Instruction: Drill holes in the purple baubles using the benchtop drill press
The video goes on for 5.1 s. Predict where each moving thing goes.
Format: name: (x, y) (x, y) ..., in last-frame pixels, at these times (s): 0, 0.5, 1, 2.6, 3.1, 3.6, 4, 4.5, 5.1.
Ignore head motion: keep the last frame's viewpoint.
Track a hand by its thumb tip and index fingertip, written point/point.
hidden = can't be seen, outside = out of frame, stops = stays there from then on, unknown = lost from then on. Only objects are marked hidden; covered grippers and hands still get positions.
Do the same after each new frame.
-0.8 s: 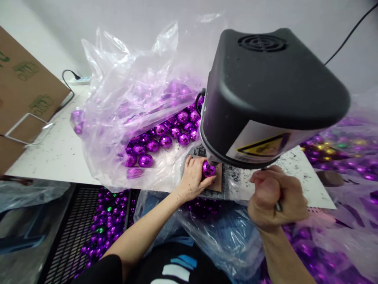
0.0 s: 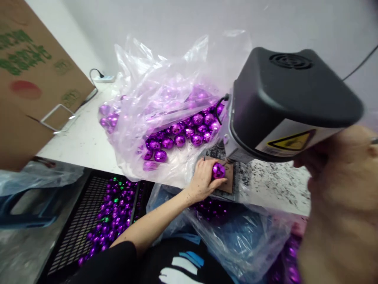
purple bauble: (219, 171) (207, 210) hidden hidden hidden hidden hidden hidden hidden
purple bauble: (161, 156) (161, 156) (171, 152) (209, 166) (220, 167) stops
drill press feed lever with red grip: (319, 151) hidden hidden (257, 179) (264, 185) (272, 191) (333, 123) (336, 132) (303, 185)
left hand: (226, 180)/(220, 164) (210, 213)/(211, 197) (176, 152)/(175, 145) (215, 171)/(210, 158) (226, 176)/(222, 161) stops

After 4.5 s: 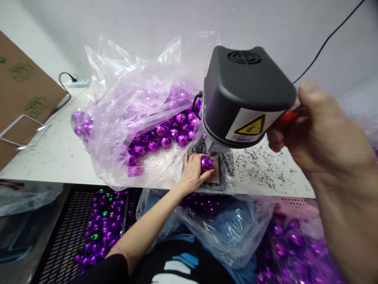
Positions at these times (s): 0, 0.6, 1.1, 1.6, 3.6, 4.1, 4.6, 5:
purple bauble: hidden hidden hidden hidden (188, 160) (203, 163) (207, 164) (207, 164)
drill press feed lever with red grip: (287, 118) (271, 167) (264, 169) (258, 168) hidden (292, 113) (289, 130) (262, 166)
left hand: (212, 169)/(207, 158) (212, 170)/(207, 158) (212, 169)/(207, 158) (212, 170)/(207, 158) (188, 158)/(189, 153) (208, 170)/(203, 155) (212, 171)/(208, 157) (212, 171)/(208, 156)
right hand: (300, 82)/(277, 114) (258, 159)/(252, 161) (257, 161)/(251, 161) (256, 162)/(252, 163) unknown

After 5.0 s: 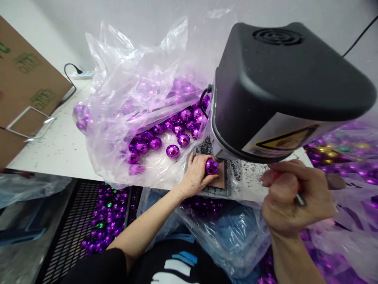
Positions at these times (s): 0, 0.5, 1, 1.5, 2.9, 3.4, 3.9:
purple bauble: (172, 151) (172, 151) (172, 151) (172, 151) (191, 167) (203, 165) (210, 165)
drill press feed lever with red grip: (282, 181) (275, 181) (263, 180) (335, 118) (331, 111) (329, 110) (327, 109)
left hand: (217, 174)/(214, 157) (216, 174)/(212, 159) (217, 174)/(213, 158) (215, 178)/(209, 161) (187, 164)/(193, 156) (208, 171)/(204, 155) (214, 173)/(212, 157)
right hand: (279, 171)/(269, 166) (269, 177)/(264, 167) (256, 179)/(256, 170) (331, 91)/(301, 127) (324, 79)/(300, 118) (317, 82)/(295, 119) (328, 77)/(294, 120)

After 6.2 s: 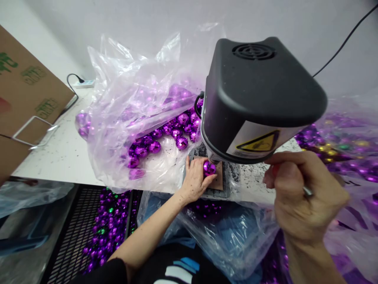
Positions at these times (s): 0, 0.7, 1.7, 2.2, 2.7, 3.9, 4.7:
purple bauble: (210, 167) (210, 166) (207, 191) hidden hidden hidden hidden
purple bauble: (182, 143) (182, 143) (182, 143) (182, 144) (188, 153) (209, 169) (209, 168)
drill press feed lever with red grip: (281, 171) (266, 180) (316, 139) (309, 141) (313, 132) (315, 137) (278, 176)
left hand: (215, 173)/(209, 160) (215, 174)/(209, 161) (213, 201)/(208, 179) (187, 156)/(187, 146) (185, 156)/(186, 145) (213, 175)/(212, 163) (214, 175)/(210, 163)
right hand: (278, 162)/(265, 162) (259, 178)/(256, 169) (303, 109)/(281, 134) (299, 115)/(284, 140) (301, 103)/(279, 130) (303, 109)/(278, 134) (270, 168)/(262, 165)

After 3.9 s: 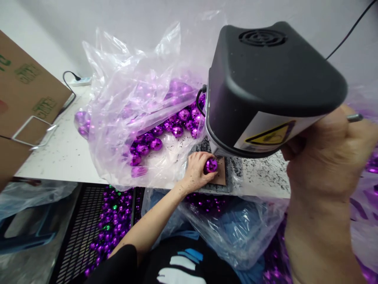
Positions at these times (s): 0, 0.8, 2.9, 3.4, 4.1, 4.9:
purple bauble: (156, 144) (156, 144) (155, 145) (194, 164) (211, 164) (212, 164)
drill press feed lever with red grip: (325, 129) (284, 169) (313, 145) (318, 127) (318, 119) (300, 147)
left hand: (215, 171)/(214, 159) (216, 171)/(212, 159) (159, 151)/(163, 140) (198, 165)/(196, 156) (218, 172)/(212, 156) (218, 172)/(213, 155)
right hand: (313, 100)/(285, 127) (277, 162)/(267, 159) (300, 120)/(279, 137) (298, 109)/(288, 132) (304, 96)/(291, 126) (303, 124)/(282, 144)

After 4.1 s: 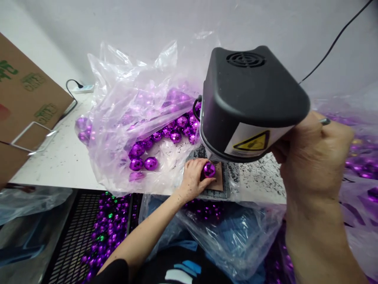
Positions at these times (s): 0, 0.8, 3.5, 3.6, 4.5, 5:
purple bauble: (151, 163) (151, 163) (136, 173) (143, 171) (193, 176) (183, 179)
drill press feed lever with red grip: (301, 129) (287, 154) hidden hidden hidden (299, 126)
left hand: (216, 178)/(211, 162) (216, 178)/(211, 161) (160, 165)/(158, 161) (160, 162)/(157, 157) (193, 167)/(197, 166) (189, 170)/(193, 162)
right hand: (287, 109)/(279, 134) (288, 133)/(272, 151) unknown

